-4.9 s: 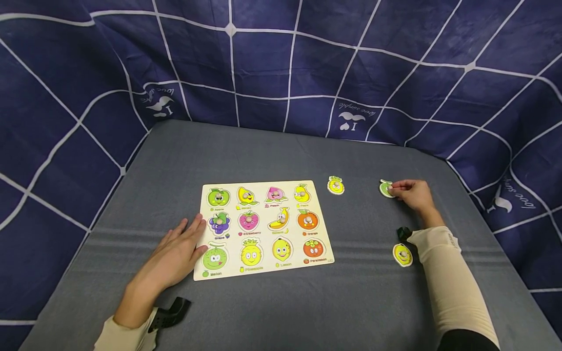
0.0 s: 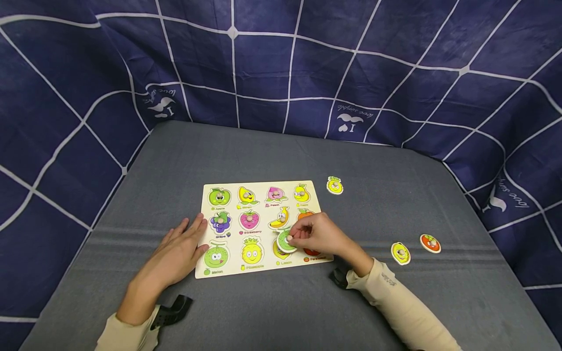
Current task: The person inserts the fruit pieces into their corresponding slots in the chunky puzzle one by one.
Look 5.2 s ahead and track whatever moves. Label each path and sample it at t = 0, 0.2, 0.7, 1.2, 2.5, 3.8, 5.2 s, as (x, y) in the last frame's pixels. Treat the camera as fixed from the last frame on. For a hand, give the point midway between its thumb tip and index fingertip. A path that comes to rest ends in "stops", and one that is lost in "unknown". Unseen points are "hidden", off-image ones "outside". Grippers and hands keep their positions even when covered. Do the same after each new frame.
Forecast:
green melon puzzle piece: (287, 241) (281, 243) (263, 246) (249, 250) (218, 255) stops
right hand: (287, 245) (280, 247) (262, 250) (248, 255) (216, 259) (216, 257) (273, 212)

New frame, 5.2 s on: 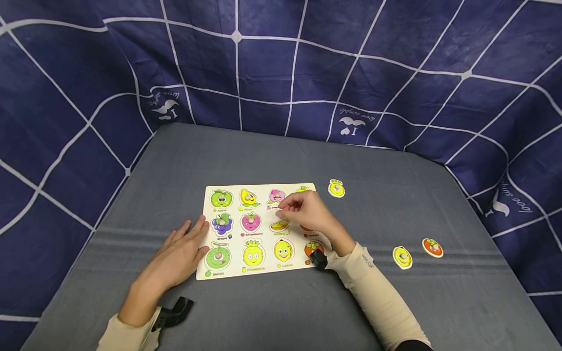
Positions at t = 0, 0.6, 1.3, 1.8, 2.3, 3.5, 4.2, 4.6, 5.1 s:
yellow pineapple puzzle piece: (336, 189) (336, 189) (336, 189) (336, 189) (336, 188) (335, 189) (331, 188) (326, 189) (318, 192)
right hand: (275, 214) (299, 195) (323, 184) (334, 184) (337, 187) (337, 189) (334, 188) (328, 189) (320, 193)

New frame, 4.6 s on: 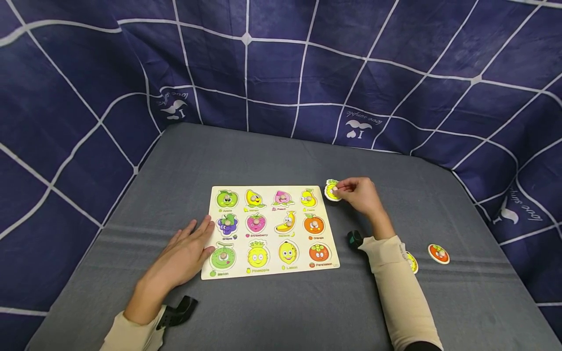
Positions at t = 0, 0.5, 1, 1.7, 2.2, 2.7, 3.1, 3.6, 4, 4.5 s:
yellow pineapple puzzle piece: (333, 191) (325, 194) (318, 198) (306, 205) (297, 213) (286, 222) (278, 230) (265, 244) (259, 251) (258, 253)
right hand: (334, 191) (326, 195) (319, 200) (307, 208) (297, 215) (286, 226) (277, 234) (264, 248) (258, 256) (256, 259)

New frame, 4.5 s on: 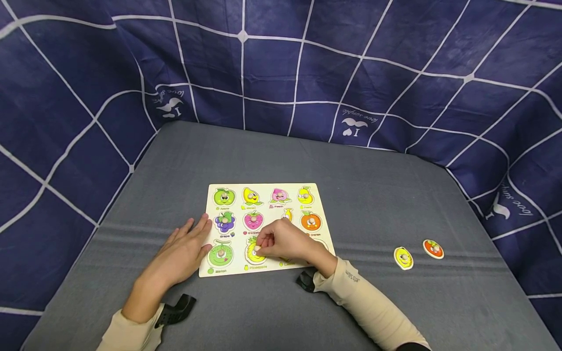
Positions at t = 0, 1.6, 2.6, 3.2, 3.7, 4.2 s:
right hand: (253, 256) (291, 244) (354, 240) (383, 247) (404, 253) (408, 259)

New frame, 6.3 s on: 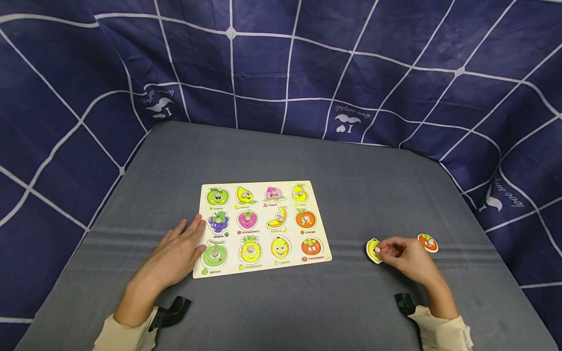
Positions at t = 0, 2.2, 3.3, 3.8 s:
yellow lemon puzzle piece: (375, 251) (332, 243) (306, 244) (293, 245)
right hand: (379, 256) (334, 248) (306, 250) (293, 252)

